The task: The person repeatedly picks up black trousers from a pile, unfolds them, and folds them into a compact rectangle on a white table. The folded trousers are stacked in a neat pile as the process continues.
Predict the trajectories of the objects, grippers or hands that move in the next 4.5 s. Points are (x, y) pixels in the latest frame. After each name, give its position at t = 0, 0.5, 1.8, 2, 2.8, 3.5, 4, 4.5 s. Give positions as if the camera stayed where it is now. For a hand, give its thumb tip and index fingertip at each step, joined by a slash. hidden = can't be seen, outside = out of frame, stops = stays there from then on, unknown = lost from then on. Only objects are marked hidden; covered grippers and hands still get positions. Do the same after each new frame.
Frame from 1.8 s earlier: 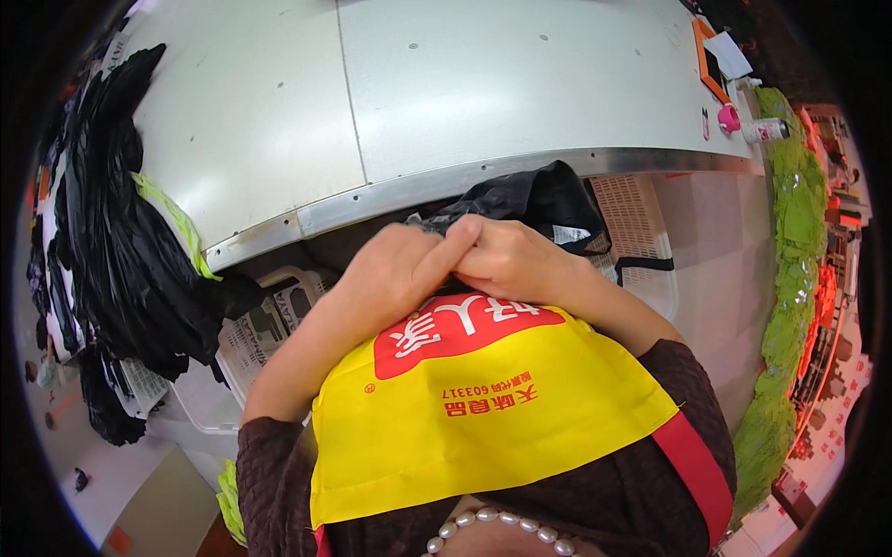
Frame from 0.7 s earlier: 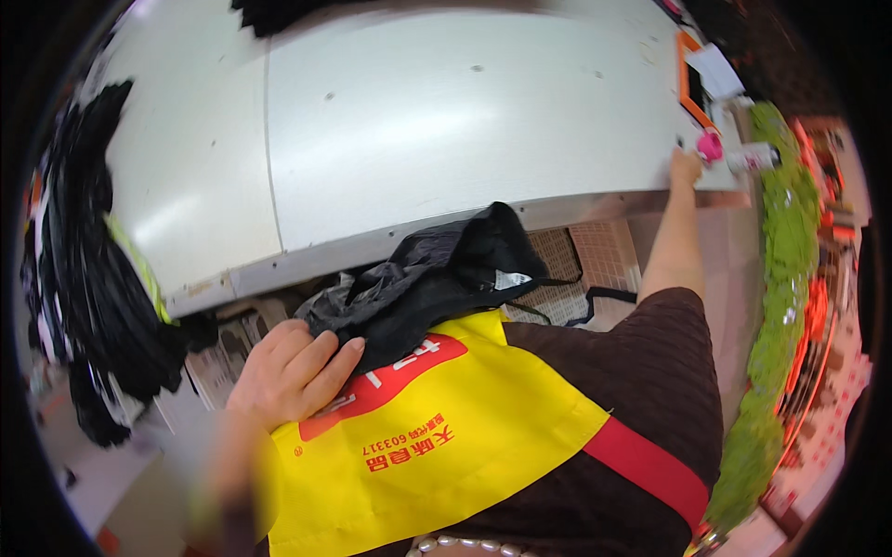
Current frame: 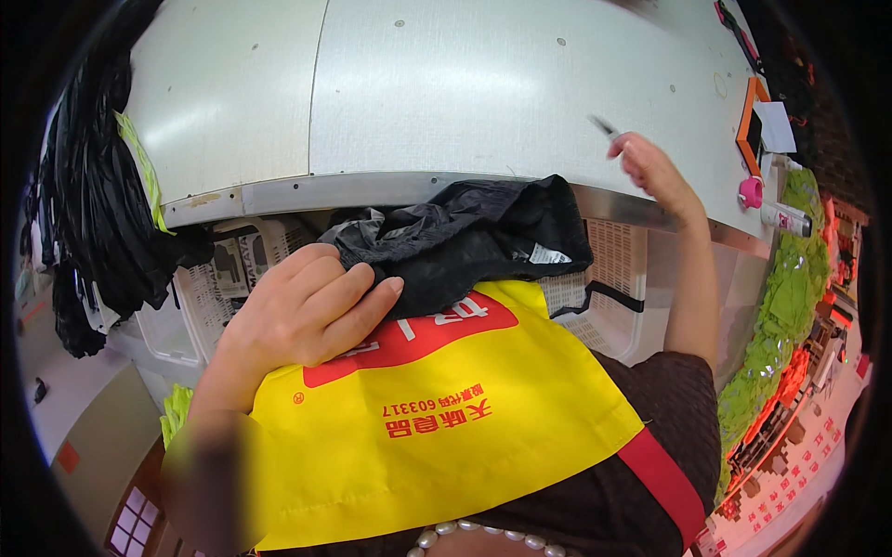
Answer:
black trousers: (460, 240) (460, 241) (443, 245) (417, 246) (232, 281) (202, 345) (234, 330) (206, 334)
pink thread snips: (609, 132) (555, 179) (662, 139) (652, 149) (652, 149) (652, 149) (652, 149) hidden
left hand: (357, 309)/(388, 285) (361, 308)/(391, 286) (346, 311)/(368, 291) (311, 296)/(325, 279) (165, 304)/(164, 297) (139, 354)/(142, 361) (201, 357)/(191, 337) (155, 362)/(142, 351)
right hand: (625, 148)/(618, 158) (561, 183)/(581, 197) (658, 146)/(673, 146) (576, 187)/(570, 166) (339, 221)/(357, 197) (337, 305)/(302, 282) (330, 281)/(262, 240) (302, 238)/(306, 221)

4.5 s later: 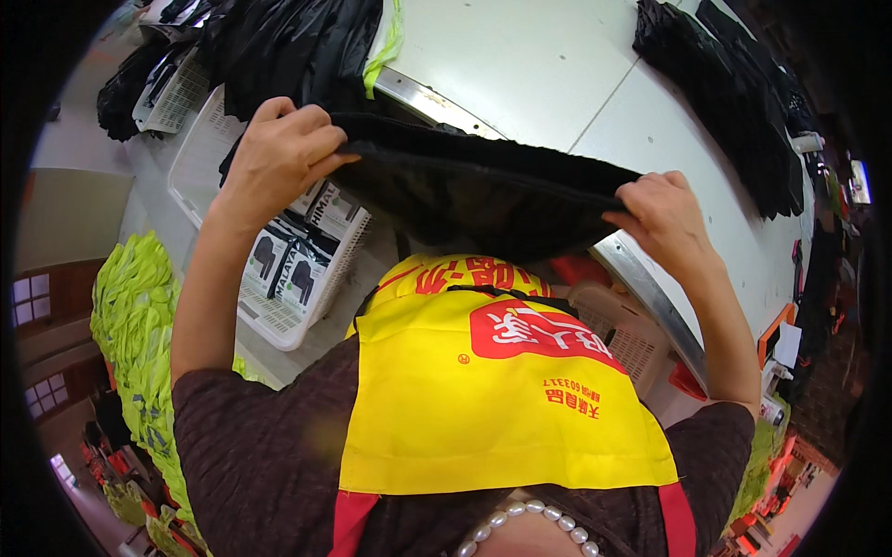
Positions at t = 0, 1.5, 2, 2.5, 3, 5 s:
black trousers: (474, 192) (369, 317) (461, 108) (517, 59) (578, 57) hidden
left hand: (338, 155)/(346, 129) (209, 100)/(224, 38) (351, 76)/(359, 73) (393, 145)/(420, 148) (398, 150)/(425, 143) unknown
right hand: (615, 214)/(637, 211) (667, 357)/(621, 311) outside unknown

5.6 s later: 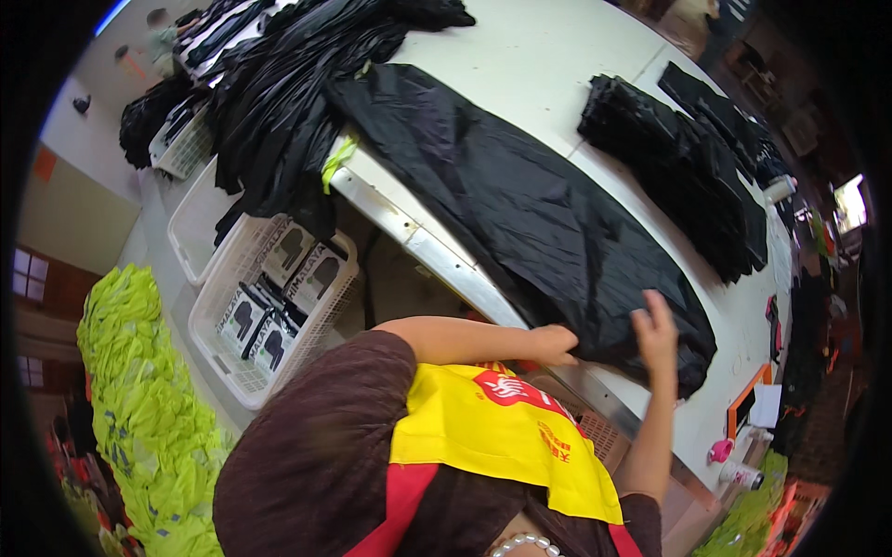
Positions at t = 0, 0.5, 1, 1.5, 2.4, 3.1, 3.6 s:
black trousers: (537, 223) (531, 219) (501, 191) (497, 173) (498, 170) (472, 172) (473, 163)
left hand: (570, 363)/(563, 350) (393, 170)/(390, 169) (366, 128)/(354, 125) (402, 19)/(402, 25) (371, 45)/(368, 52) (396, 91)/(390, 94) (382, 63)/(385, 74)
right hand: (638, 316)/(648, 295) (621, 361)/(629, 336) (636, 375)/(656, 356) (634, 381)/(650, 361) (630, 394)/(649, 367) (457, 244)/(467, 211) (453, 245)/(465, 214)

